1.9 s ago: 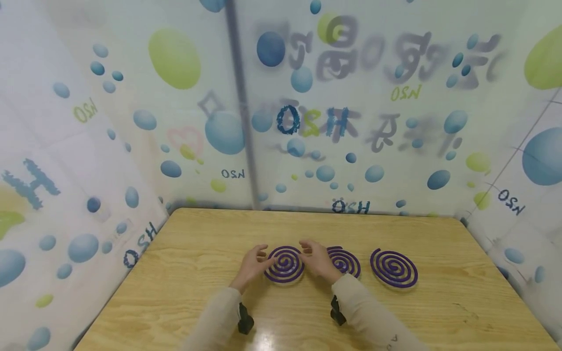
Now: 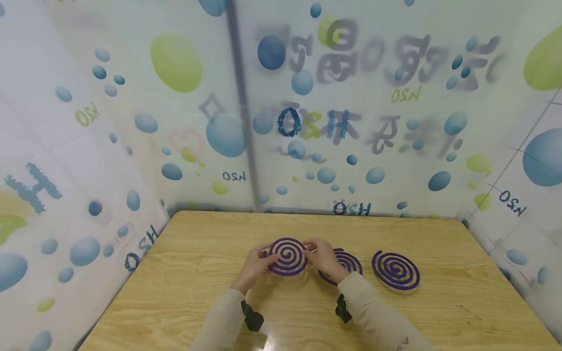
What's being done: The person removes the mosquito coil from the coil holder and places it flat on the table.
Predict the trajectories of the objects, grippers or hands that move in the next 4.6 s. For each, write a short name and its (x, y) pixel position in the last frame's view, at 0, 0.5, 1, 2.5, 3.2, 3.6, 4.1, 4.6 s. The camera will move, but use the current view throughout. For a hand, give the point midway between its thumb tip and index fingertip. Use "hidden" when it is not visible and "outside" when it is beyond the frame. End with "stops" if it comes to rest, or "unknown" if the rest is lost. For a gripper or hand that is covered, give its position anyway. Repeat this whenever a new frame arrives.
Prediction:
purple spiral mosquito coil: (288, 256) (294, 236) (299, 230) (302, 240) stops
left hand: (272, 250) (272, 234) (278, 233) (282, 248) (275, 243) (279, 238) (297, 239) (317, 259)
right hand: (299, 248) (306, 231) (311, 228) (312, 239) (315, 234) (316, 231) (327, 232) (346, 240)

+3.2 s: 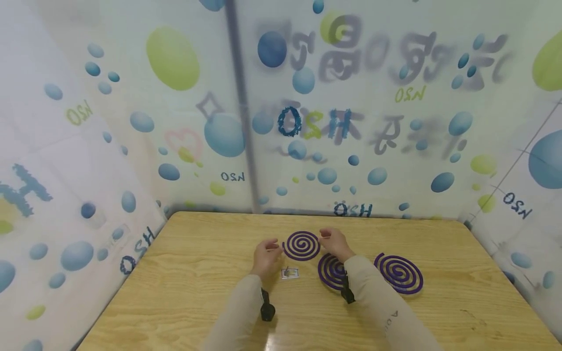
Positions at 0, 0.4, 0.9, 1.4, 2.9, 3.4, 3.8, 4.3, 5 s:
purple spiral mosquito coil: (337, 271) (337, 271) (337, 271) (337, 271) (341, 272) (341, 270) (341, 268) (338, 260) (309, 240)
left hand: (275, 246) (279, 241) (298, 242) (318, 263) (319, 270) (318, 270) (319, 266) (315, 258) (288, 238)
right hand: (316, 236) (317, 233) (329, 234) (348, 243) (348, 263) (349, 263) (350, 261) (345, 251) (318, 230)

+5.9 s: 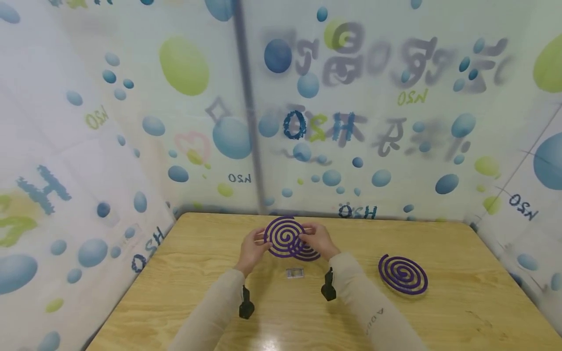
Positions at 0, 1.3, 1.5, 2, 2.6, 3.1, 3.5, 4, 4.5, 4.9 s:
purple spiral mosquito coil: (284, 237) (271, 248) (269, 248) stops
left hand: (262, 237) (249, 249) (247, 249) (247, 249) (246, 250) (245, 252) (244, 249) (253, 243) (272, 247) (295, 244)
right hand: (297, 231) (285, 248) (283, 248) (282, 249) (278, 250) (278, 251) (279, 249) (292, 247) (312, 251) (333, 249)

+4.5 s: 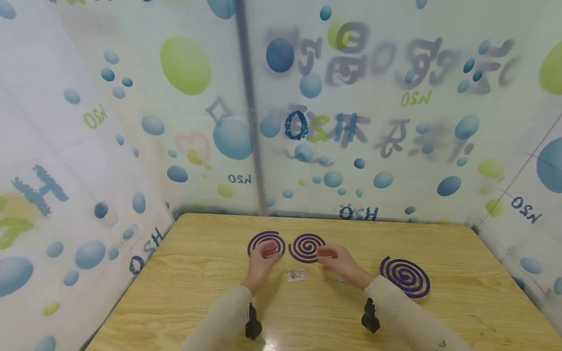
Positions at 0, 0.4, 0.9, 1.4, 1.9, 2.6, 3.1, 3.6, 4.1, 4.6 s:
purple spiral mosquito coil: (405, 277) (405, 277) (405, 277) (405, 277) (405, 277) (405, 277) (404, 277) (400, 277) (392, 276) (384, 274)
left hand: (273, 248) (296, 246) (327, 259) (351, 266) (370, 276) (377, 269) (382, 274) (375, 274) (367, 271) (359, 269)
right hand: (313, 253) (334, 251) (375, 250) (401, 253) (411, 253) (414, 265) (410, 267) (404, 268) (398, 267) (391, 268)

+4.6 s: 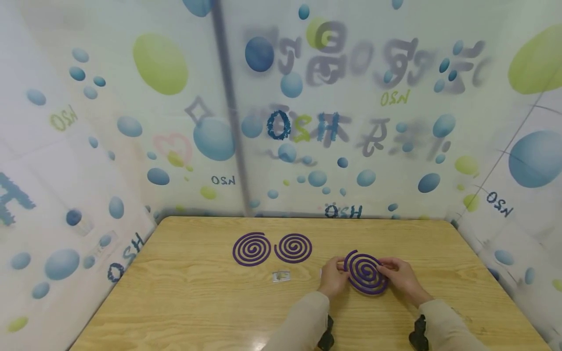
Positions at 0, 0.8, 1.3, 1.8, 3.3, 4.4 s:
purple spiral mosquito coil: (366, 272) (365, 272) (366, 270) (361, 263) (330, 242) (330, 246)
left hand: (343, 268) (342, 266) (343, 264) (338, 255) (310, 246) (311, 249)
right hand: (375, 265) (373, 267) (376, 263) (371, 255) (341, 237) (342, 245)

